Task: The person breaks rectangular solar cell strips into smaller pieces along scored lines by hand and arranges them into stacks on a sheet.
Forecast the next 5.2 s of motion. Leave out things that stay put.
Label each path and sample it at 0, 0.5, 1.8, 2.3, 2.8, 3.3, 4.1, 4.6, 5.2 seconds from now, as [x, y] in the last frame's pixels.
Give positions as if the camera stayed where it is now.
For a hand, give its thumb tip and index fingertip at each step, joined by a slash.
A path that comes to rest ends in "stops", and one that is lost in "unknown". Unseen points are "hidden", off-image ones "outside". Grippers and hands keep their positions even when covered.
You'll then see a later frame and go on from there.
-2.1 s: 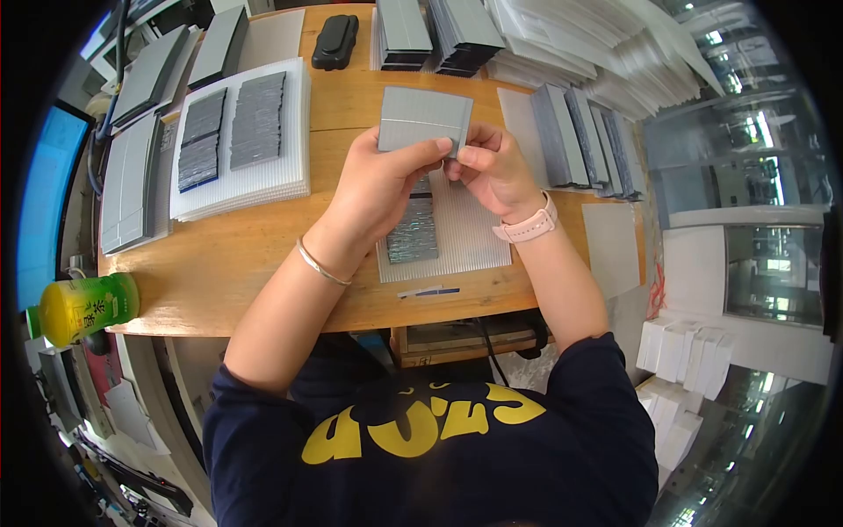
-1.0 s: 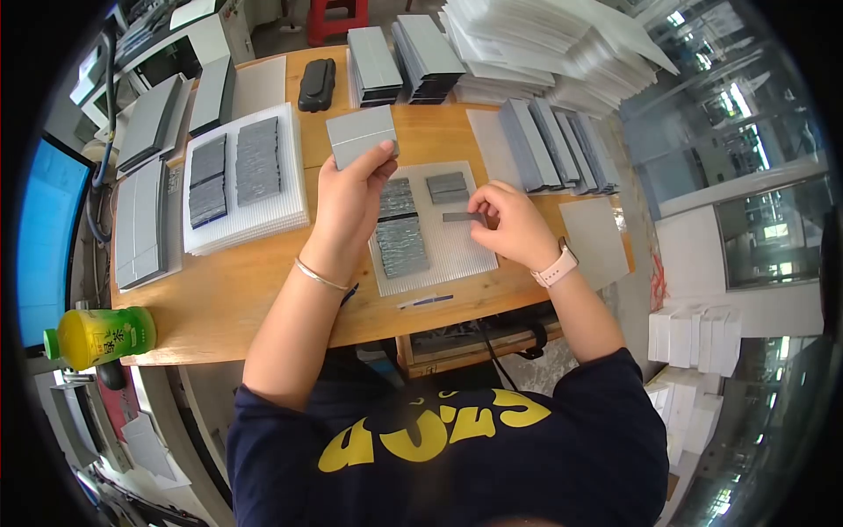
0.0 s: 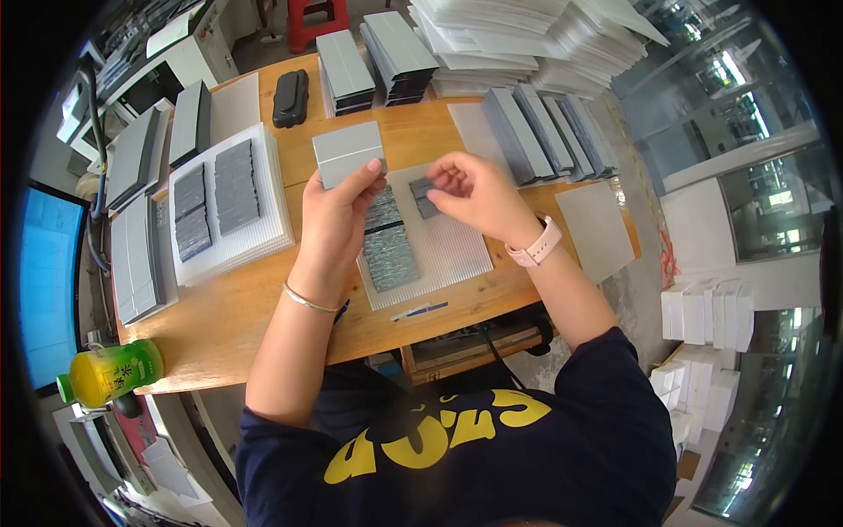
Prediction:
gray solar cell stack: [349, 153] [374, 152] [372, 162] [375, 165] [381, 165] [385, 170] [350, 158] [367, 164] [393, 173]
narrow gray solar cell strip: hidden hidden [409, 160] [408, 159] [414, 159] [416, 162] [442, 220] [433, 221] hidden
left hand: [373, 165]/[366, 154] [389, 168]/[387, 153] [391, 174]/[382, 166] [392, 175]/[385, 169] [400, 177]/[393, 168] [401, 184]/[398, 174] [371, 163]/[368, 158] [386, 172]/[382, 163] [409, 190]/[408, 176]
right hand: [432, 198]/[435, 182] [414, 165]/[408, 160] [413, 182]/[410, 172] [409, 181]/[404, 166] [413, 185]/[408, 174] [422, 186]/[413, 179] [461, 223]/[460, 210] [439, 213]/[437, 193] [426, 199]/[420, 189]

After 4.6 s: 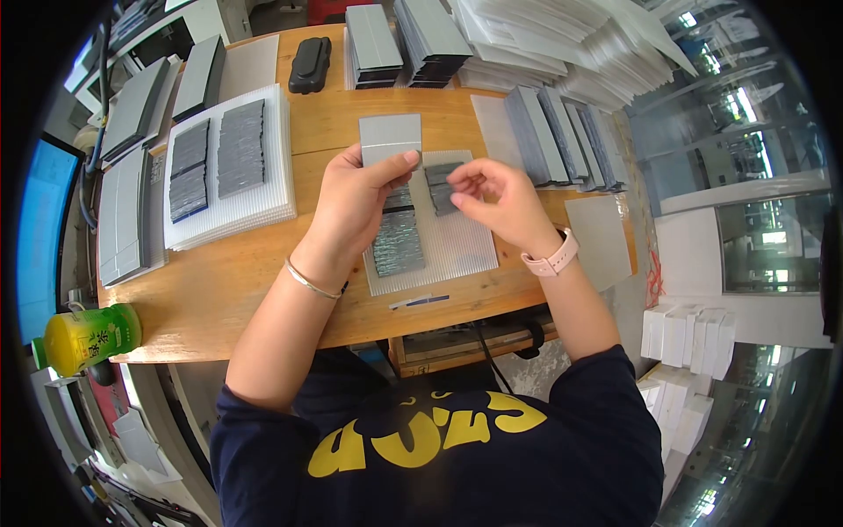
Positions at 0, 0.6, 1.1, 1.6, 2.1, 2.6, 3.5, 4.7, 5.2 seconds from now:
gray solar cell stack: [390, 141] [416, 154] [428, 164] [435, 175] [431, 180] [435, 185] [432, 180] [444, 177] [434, 164]
left hand: [410, 152]/[405, 143] [432, 175]/[432, 160] [440, 182]/[444, 167] [444, 191]/[447, 176] [444, 196]/[450, 180] [447, 200]/[450, 185] [445, 195]/[448, 176] [432, 173]/[447, 129] [450, 185]/[447, 163]
right hand: [456, 202]/[456, 182] [447, 186]/[442, 175] [458, 192]/[454, 187] [463, 201]/[459, 197] [489, 213]/[490, 201] [480, 216]/[478, 206] [452, 212]/[462, 134] [449, 219]/[478, 103] [456, 192]/[471, 117]

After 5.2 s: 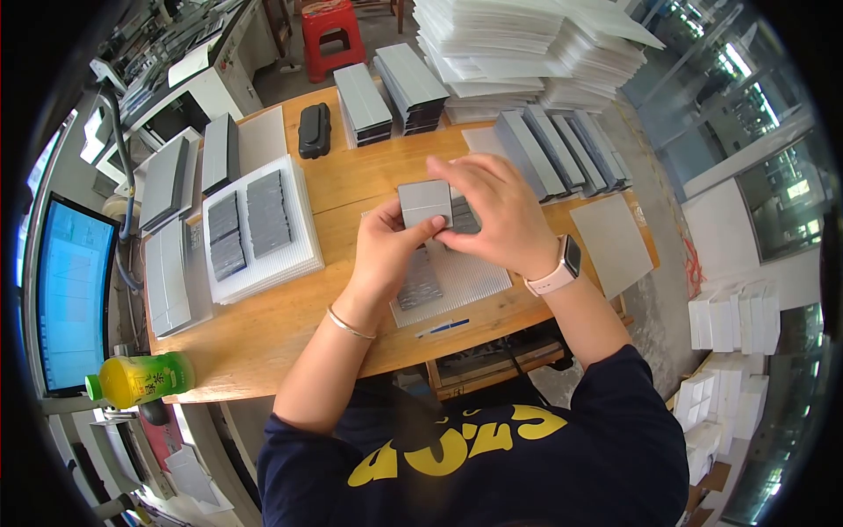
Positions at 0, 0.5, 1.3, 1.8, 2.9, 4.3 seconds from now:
gray solar cell stack: [424, 206] [426, 206] [432, 214] [425, 212] [401, 191] [402, 191]
narrow gray solar cell strip: hidden hidden [460, 208] [475, 246] hidden hidden
thin blue solar cell piece: hidden hidden hidden [427, 260] [432, 258] [484, 248]
left hand: [443, 220]/[439, 202] [442, 221]/[440, 208] [444, 228]/[448, 220] [437, 220]/[439, 215] [412, 204]/[412, 201] [413, 204]/[413, 205]
right hand: [448, 225]/[440, 160] [455, 229]/[455, 216] [461, 230]/[459, 227] [484, 251]/[484, 240] [451, 258]/[448, 249] [479, 251]/[484, 249]

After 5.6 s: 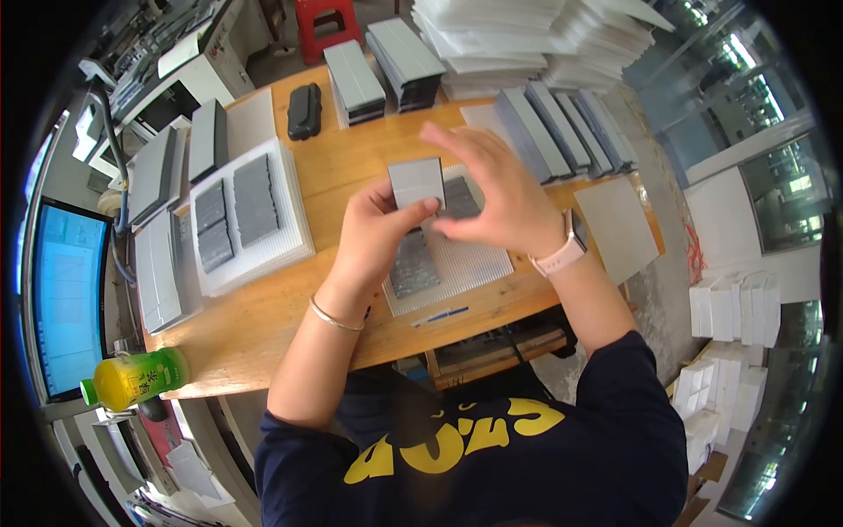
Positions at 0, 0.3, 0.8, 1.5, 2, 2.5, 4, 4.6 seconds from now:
gray solar cell stack: [416, 184] [420, 186] [428, 192] [434, 194] [437, 194] [435, 197] [436, 207] [431, 195]
left hand: [435, 202]/[435, 188] [434, 206]/[432, 191] [440, 208]/[438, 195] [447, 214]/[445, 190] [451, 215]/[450, 201] [446, 216]/[448, 202] [447, 227]/[450, 208] [430, 197]/[451, 182]
right hand: [442, 212]/[428, 129] [449, 207]/[447, 194] [456, 214]/[455, 200] [460, 215]/[464, 200] [462, 218]/[461, 207] [460, 218]/[458, 210] [465, 238]/[458, 170] [447, 225]/[451, 134]

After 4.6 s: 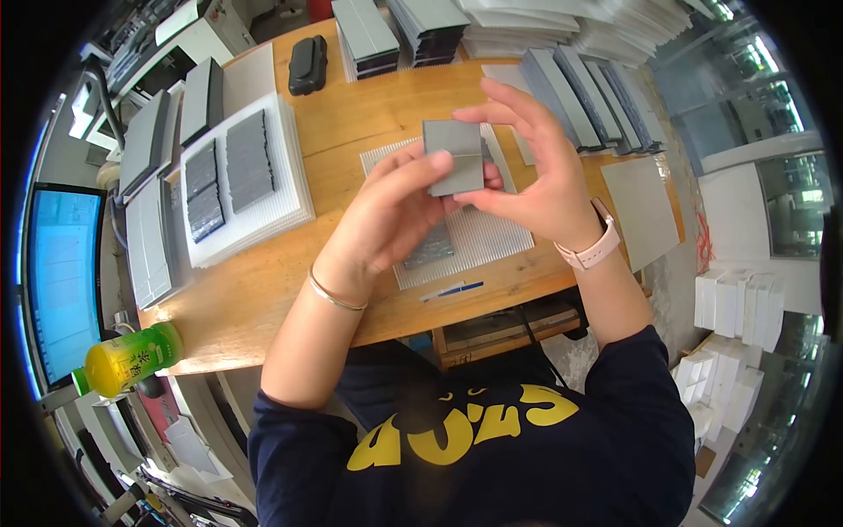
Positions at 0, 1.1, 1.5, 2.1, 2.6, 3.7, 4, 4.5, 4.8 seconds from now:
gray solar cell stack: [453, 155] [448, 147] [465, 160] [454, 160] [456, 160] [411, 140] [406, 134] [441, 140] [437, 139]
left hand: [453, 158]/[477, 141] [460, 166]/[456, 152] [475, 181]/[475, 159] [456, 173]/[446, 171] [468, 190]/[449, 101] [338, 114]/[419, 93] [329, 118]/[417, 93] [446, 157]/[450, 136] [451, 159]/[445, 140]
right hand: [470, 191]/[484, 83] [482, 174]/[493, 94] [491, 194]/[493, 175] [446, 195]/[489, 98] [448, 213]/[484, 89] [439, 194]/[426, 53] [437, 185]/[434, 67] [467, 171]/[459, 65] [476, 170]/[470, 134]

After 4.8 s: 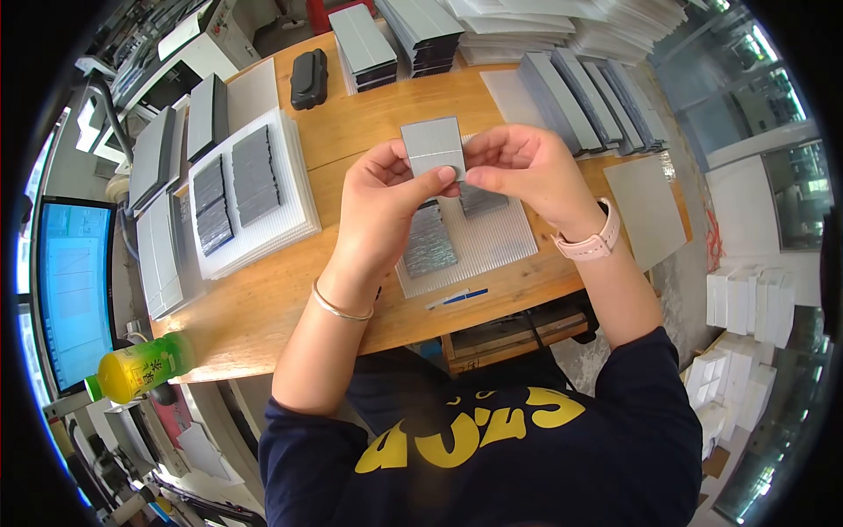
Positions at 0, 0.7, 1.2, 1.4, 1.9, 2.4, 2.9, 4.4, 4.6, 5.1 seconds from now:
gray solar cell stack: [433, 150] [449, 165] [452, 165] [453, 166] [454, 168] [433, 161] [460, 186] [465, 177] [460, 173] [481, 209]
narrow gray solar cell strip: hidden hidden hidden hidden hidden [496, 184] [499, 207] hidden hidden hidden
narrow gray solar cell strip: hidden hidden hidden hidden hidden hidden hidden [486, 175] [489, 175] [506, 220]
left hand: [447, 170]/[441, 150] [460, 181]/[446, 166] [460, 182]/[459, 165] unknown
right hand: [473, 179]/[466, 143] [477, 191]/[471, 174] [480, 189]/[472, 180] [483, 190]/[472, 182] [483, 192]/[475, 186] [506, 199]/[508, 186] [508, 213]/[508, 199] [489, 203]/[482, 196] [493, 201]/[486, 194] [516, 224]/[514, 212]

